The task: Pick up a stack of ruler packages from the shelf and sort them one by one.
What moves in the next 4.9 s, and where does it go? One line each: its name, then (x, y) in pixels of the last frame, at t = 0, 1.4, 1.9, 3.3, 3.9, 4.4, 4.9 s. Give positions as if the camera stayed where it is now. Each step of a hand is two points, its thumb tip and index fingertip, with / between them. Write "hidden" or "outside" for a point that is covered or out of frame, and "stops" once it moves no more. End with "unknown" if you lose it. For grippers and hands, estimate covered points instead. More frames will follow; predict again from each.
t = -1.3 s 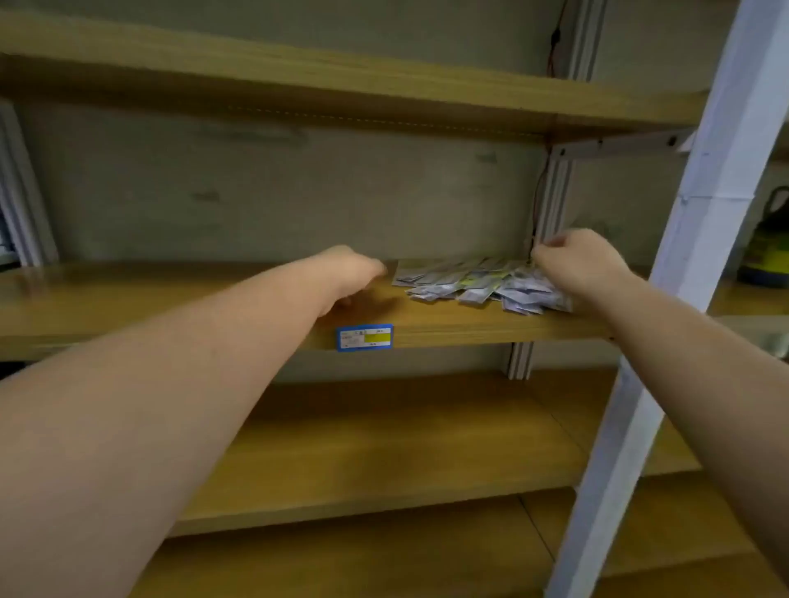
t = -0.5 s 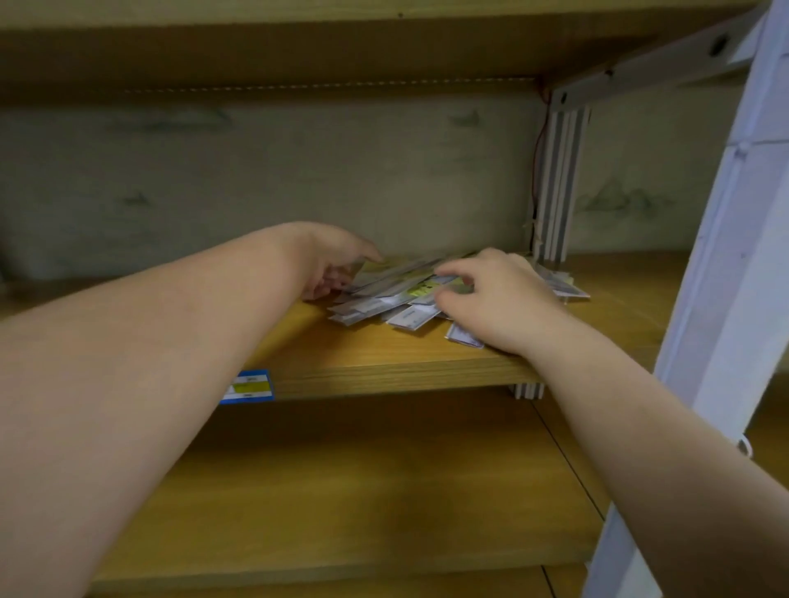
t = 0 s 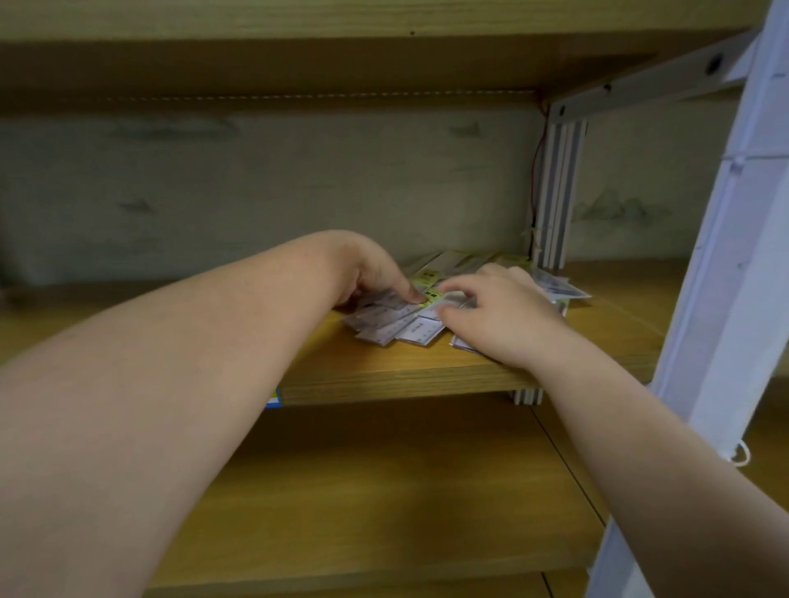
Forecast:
stack of ruler packages: (404, 308) (311, 288) (290, 290) (310, 318) (263, 329) (73, 325) (75, 311)
triangle ruler package: hidden hidden hidden (381, 280) (341, 295) (320, 259) (289, 293)
triangle ruler package: hidden hidden hidden hidden (273, 293) (91, 289) (87, 280)
left hand: (429, 305)/(384, 305) (316, 292)/(313, 297) (301, 293)/(299, 295) (314, 285)/(333, 300) (287, 318)/(277, 304) (95, 307)/(96, 300) (78, 289)/(112, 299)
right hand: (439, 299)/(434, 279) (448, 285)/(440, 291) (422, 253)/(459, 239) (351, 307)/(345, 307) (334, 310)/(322, 325) (331, 276)/(323, 283) (303, 294)/(290, 308)

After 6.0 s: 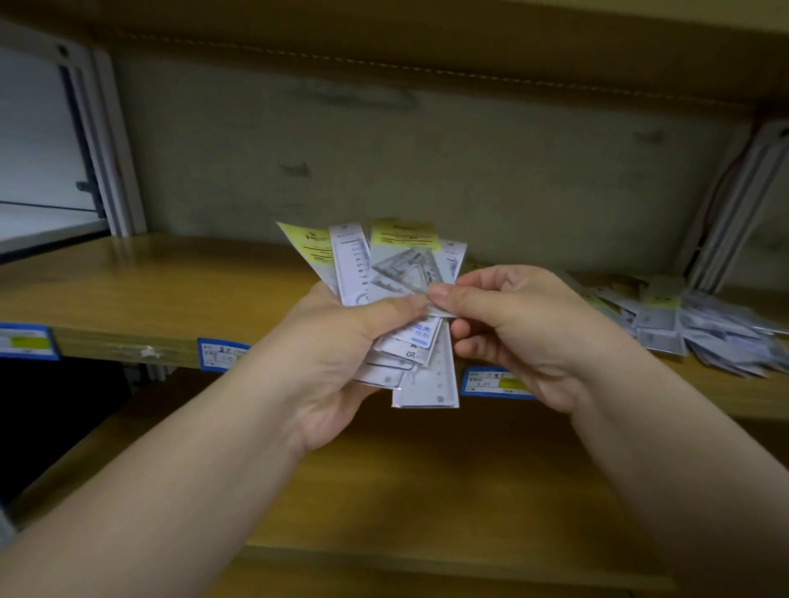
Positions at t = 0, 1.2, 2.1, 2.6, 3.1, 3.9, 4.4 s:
stack of ruler packages: (388, 308) (328, 276) (340, 295) (150, 250) outside outside (95, 286)
triangle ruler package: (409, 265) (462, 281) (455, 281) stops
blue-print ruler package: (432, 302) (372, 263) (515, 268) (356, 246) (82, 262) (76, 276) (72, 284)
yellow-label ruler package: hidden hidden hidden hidden hidden (34, 245) (165, 266)
left hand: (432, 301)/(427, 272) (378, 271)/(351, 244) (372, 302)/(364, 278) outside outside (13, 257)/(37, 232) (120, 278)/(133, 240)
right hand: (426, 290)/(436, 294) (470, 267)/(488, 284) (511, 259)/(498, 273) (356, 243)/(360, 255) (107, 255)/(96, 263) (39, 226)/(78, 257) (190, 264)/(185, 277)

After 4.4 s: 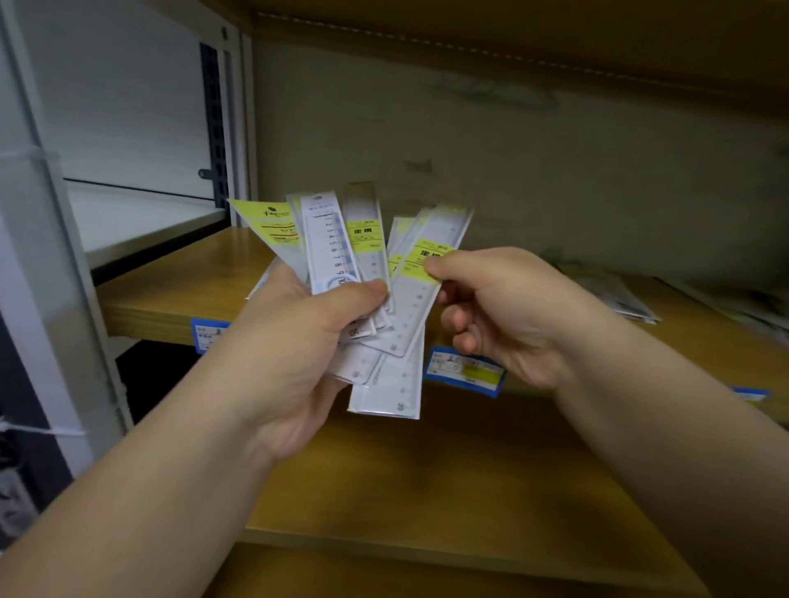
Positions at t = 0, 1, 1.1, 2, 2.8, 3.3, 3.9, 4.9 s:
stack of ruler packages: (357, 290) (334, 262) (339, 262) (399, 291) (349, 274) (363, 262) (362, 255) (372, 263)
yellow-label ruler package: (422, 271) (467, 280) (468, 281) hidden hidden hidden hidden hidden
yellow-label ruler package: hidden (376, 257) (380, 256) (475, 274) (468, 280) (468, 279) hidden hidden
yellow-label ruler package: hidden (374, 309) (378, 309) (437, 354) (410, 292) (424, 285) (510, 280) (475, 280)
yellow-label ruler package: hidden (341, 223) (343, 223) (413, 252) (355, 233) (371, 224) (391, 229) (405, 242)
blue-print ruler package: hidden (305, 232) (307, 232) (374, 265) (320, 254) (336, 244) (358, 249) (365, 257)
left hand: (393, 284)/(389, 243) (372, 257)/(358, 232) (374, 258)/(357, 228) (438, 289)/(416, 255) (387, 274)/(346, 246) (403, 267)/(362, 239) (415, 278)/(374, 237) (423, 294)/(391, 244)
right hand: (421, 268)/(421, 282) (468, 276)/(486, 288) (468, 250)/(485, 270) (470, 257)/(471, 280) (474, 260)/(481, 279) (486, 238)/(486, 252) (506, 280)/(491, 300) (459, 249)/(474, 257)

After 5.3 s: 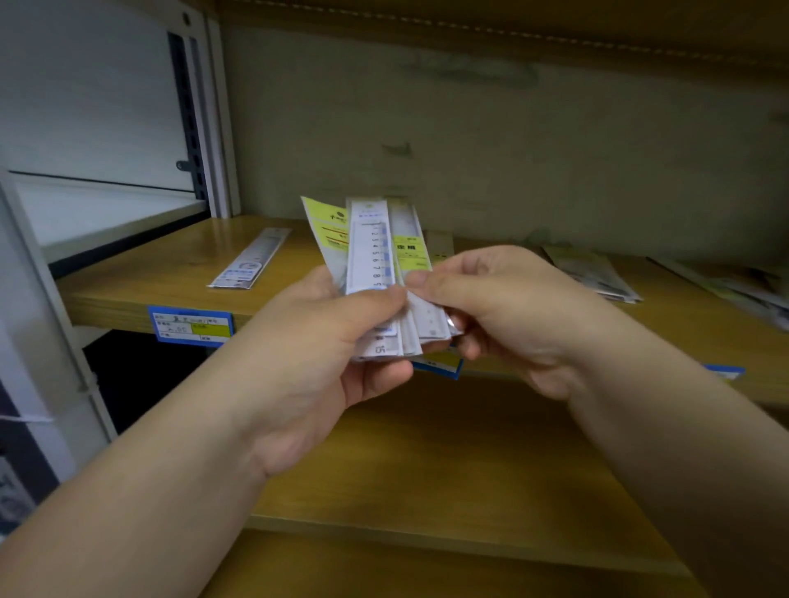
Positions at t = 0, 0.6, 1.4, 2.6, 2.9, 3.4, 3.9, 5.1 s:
stack of ruler packages: (376, 274) (329, 274) (319, 260) (126, 241) (162, 238) (301, 254) (370, 286) hidden
yellow-label ruler package: (415, 265) (467, 237) hidden hidden hidden hidden hidden hidden
blue-print ruler package: (372, 271) (328, 269) (340, 249) (253, 242) (253, 245) (255, 249) stops
yellow-label ruler package: hidden hidden hidden (124, 238) (166, 238) (330, 259) (440, 281) hidden
triangle ruler package: hidden (293, 242) (287, 236) (80, 209) (119, 214) (272, 235) (365, 284) (423, 254)
left hand: (407, 289)/(413, 258) (349, 289)/(349, 256) (361, 276)/(361, 243) (133, 247)/(147, 231) (170, 244)/(196, 230) (331, 272)/(338, 234) (404, 314)/(396, 268) (422, 267)/(433, 248)
right hand: (403, 277)/(404, 303) (462, 249)/(465, 262) (349, 235)/(365, 271) (256, 230)/(249, 240) (265, 234)/(275, 237) (319, 251)/(335, 278) (440, 271)/(426, 295) (468, 256)/(449, 287)

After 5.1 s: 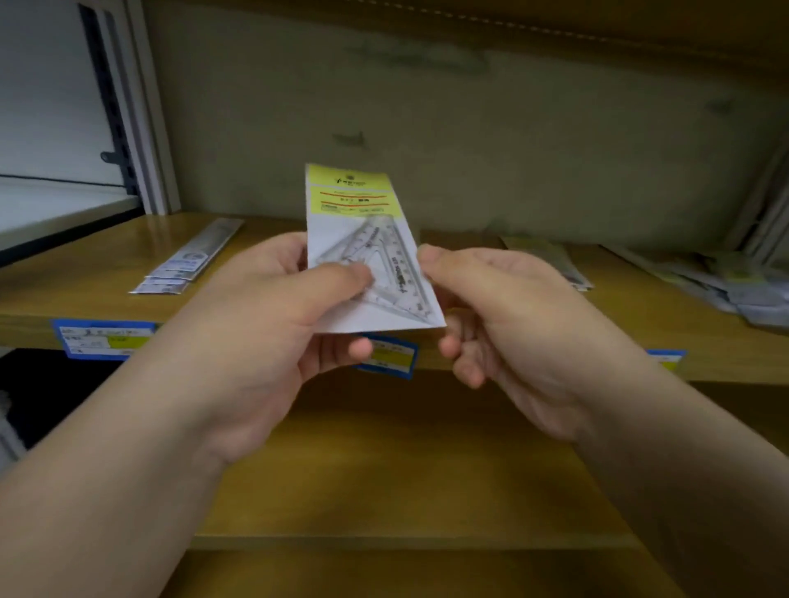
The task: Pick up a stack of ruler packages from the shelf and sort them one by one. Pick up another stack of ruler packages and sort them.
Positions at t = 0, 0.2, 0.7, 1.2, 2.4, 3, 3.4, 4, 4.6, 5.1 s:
triangle ruler package: (366, 250) (433, 270) (593, 205) (552, 262) hidden hidden (553, 261) stops
stack of ruler packages: (727, 281) (727, 281) (727, 281) (727, 281) outside outside outside outside outside outside
left hand: (367, 264)/(380, 243) (435, 282)/(445, 260) (454, 264)/(456, 247) (497, 249)/(501, 246) (777, 274)/(756, 286) (754, 278)/(745, 281) (750, 261)/(784, 271) (730, 262)/(763, 272) (695, 256)/(719, 256) (690, 238)/(692, 232)
right hand: (415, 252)/(399, 285) (462, 281)/(443, 298) (605, 214)/(612, 226) (562, 261)/(573, 268) outside (777, 286)/(783, 281) (782, 279)/(776, 267) outside/(745, 255) outside/(760, 265) outside/(771, 264)

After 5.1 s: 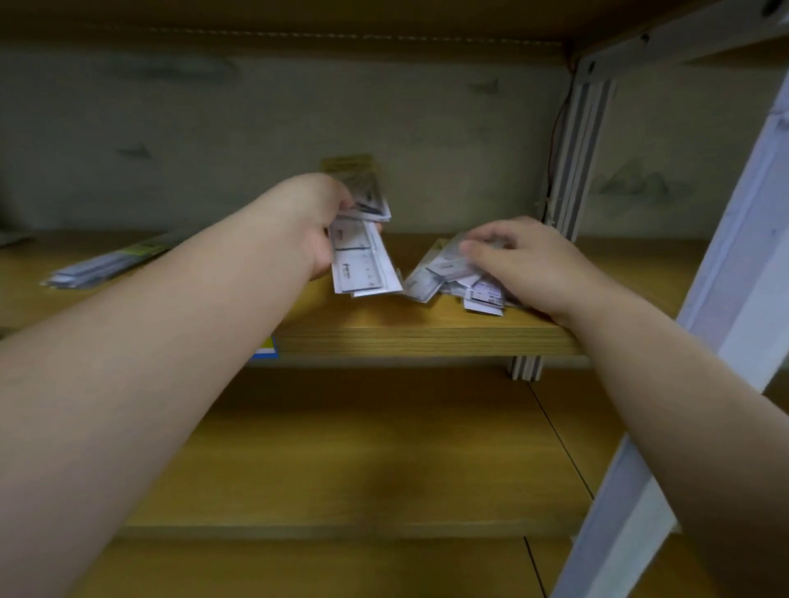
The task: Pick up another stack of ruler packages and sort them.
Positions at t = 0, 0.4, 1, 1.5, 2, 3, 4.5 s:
stack of ruler packages: (360, 234) (294, 345) (23, 343) (75, 314) (79, 309) (66, 313) (24, 284)
triangle ruler package: (357, 187) (302, 227) (143, 224) (284, 221) (234, 251) (234, 251) hidden
triangle ruler package: hidden hidden (43, 229) (99, 219) (101, 215) (253, 208) hidden
left hand: (351, 216)/(361, 211) (307, 251)/(333, 253) (61, 249)/(85, 247) (82, 255)/(120, 257) (91, 250)/(121, 251) (98, 247)/(121, 237) (16, 254)/(48, 252)
right hand: (457, 234)/(458, 237) (315, 219)/(335, 242) (161, 236)/(192, 237) (303, 228)/(302, 236) (238, 211)/(264, 220) (272, 223)/(281, 221) (40, 258)/(73, 253)

